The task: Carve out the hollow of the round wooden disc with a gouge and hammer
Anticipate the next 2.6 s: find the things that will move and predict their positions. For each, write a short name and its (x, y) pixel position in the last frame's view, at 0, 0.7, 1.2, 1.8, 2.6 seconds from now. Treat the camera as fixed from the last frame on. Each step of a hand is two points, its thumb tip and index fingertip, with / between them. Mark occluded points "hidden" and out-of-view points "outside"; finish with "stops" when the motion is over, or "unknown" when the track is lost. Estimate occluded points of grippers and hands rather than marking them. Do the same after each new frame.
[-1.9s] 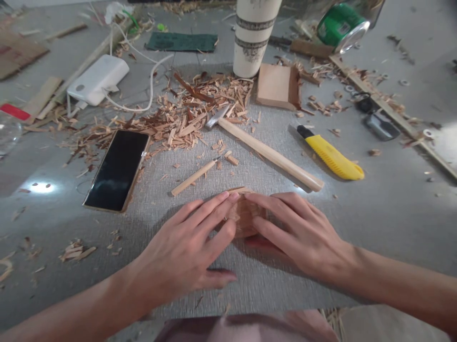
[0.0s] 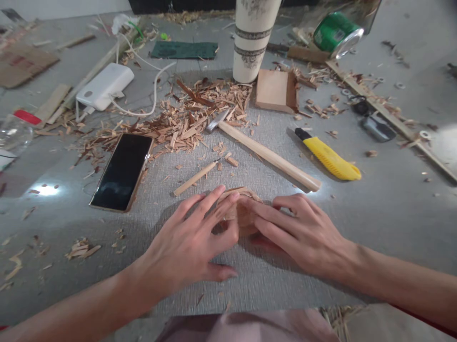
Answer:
left hand: (235, 268)/(233, 226) (236, 265)/(232, 228) (232, 268)/(230, 221) (232, 260)/(227, 223) (162, 182)/(156, 212)

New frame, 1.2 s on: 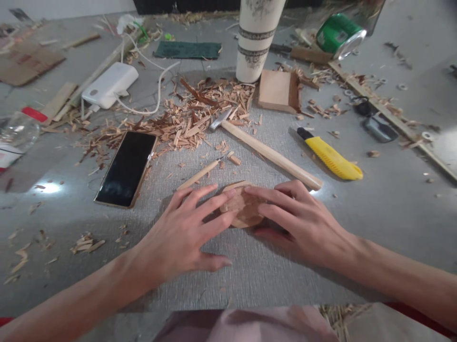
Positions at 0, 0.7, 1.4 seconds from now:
left hand: (233, 265)/(232, 218) (234, 256)/(229, 220) (166, 178)/(160, 208)
right hand: (256, 222)/(260, 219) (266, 225)/(261, 218) unknown

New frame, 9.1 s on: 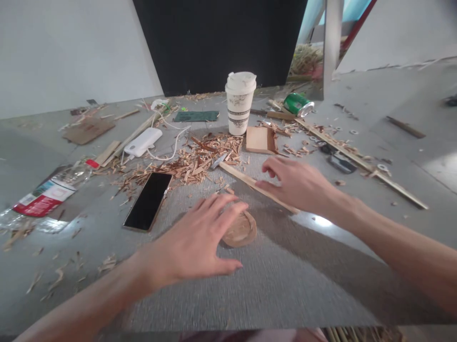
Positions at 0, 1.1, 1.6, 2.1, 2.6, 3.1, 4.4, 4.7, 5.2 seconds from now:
round wooden disc: (239, 229) (241, 206) (240, 207) (238, 209) (239, 212) (240, 216) stops
hammer with wooden handle: (251, 183) (319, 221) (320, 229) (321, 238) (318, 238) (343, 207) (365, 216) (366, 214) (330, 218)
left hand: (235, 255)/(243, 206) (243, 229)/(238, 190) (218, 239)/(232, 217) (230, 239)/(240, 200) (237, 232)/(243, 190) (252, 197)/(252, 187) (284, 199)/(283, 186) (262, 181)/(257, 182) (223, 197)/(223, 206)
right hand: (257, 187)/(265, 177) (340, 247)/(326, 232) unknown

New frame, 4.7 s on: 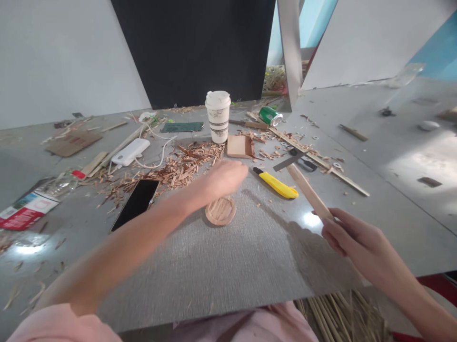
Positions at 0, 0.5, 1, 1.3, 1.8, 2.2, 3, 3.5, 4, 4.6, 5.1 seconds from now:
hammer with wooden handle: (314, 199) (290, 206) (287, 203) (284, 200) (285, 201) (281, 203) (255, 196) stops
left hand: (239, 180)/(236, 182) (206, 197)/(205, 204) (216, 218)/(227, 208) (211, 227)/(215, 218) (216, 243)/(226, 221) (207, 226)/(209, 213) (212, 247)/(222, 219) (212, 256)/(222, 220) (217, 256)/(224, 221) (216, 258)/(213, 230) (203, 258)/(220, 223)
right hand: (321, 217)/(328, 232) (301, 224)/(305, 231) (299, 221)/(302, 224) (296, 218)/(299, 218) (297, 217)/(299, 213) (297, 217)/(299, 212) (235, 214)/(236, 217) (243, 217)/(237, 218) (246, 222)/(234, 214) (243, 231)/(234, 225) (241, 234)/(228, 222)

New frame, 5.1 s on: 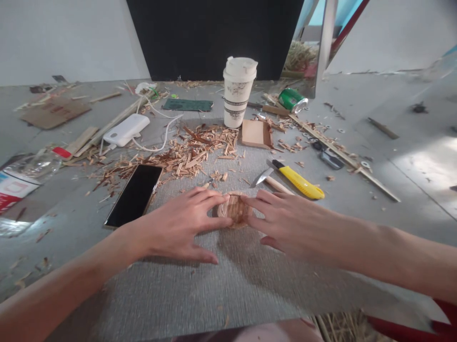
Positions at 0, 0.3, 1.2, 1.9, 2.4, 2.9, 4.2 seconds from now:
hammer with wooden handle: (284, 190) (284, 190) (306, 207) (293, 225) (291, 226) (290, 226) (285, 228)
left hand: (217, 265)/(236, 224) (221, 270)/(237, 224) (224, 269)/(240, 225) (222, 263)/(238, 226) (225, 265)/(239, 225) (223, 263)/(241, 224) (223, 252)/(232, 233)
right hand: (258, 237)/(245, 222) (263, 240)/(249, 223) (300, 213)/(307, 218) (297, 228)/(300, 232) unknown

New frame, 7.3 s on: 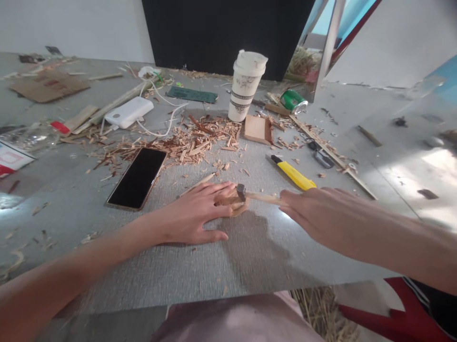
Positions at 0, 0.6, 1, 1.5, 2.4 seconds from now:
hammer with wooden handle: hidden (287, 196) (290, 200) (290, 203) (290, 210)
left hand: (227, 241)/(239, 216) (226, 243)/(232, 219) (227, 243)/(236, 218) (227, 241)/(236, 220) (219, 234)/(229, 224)

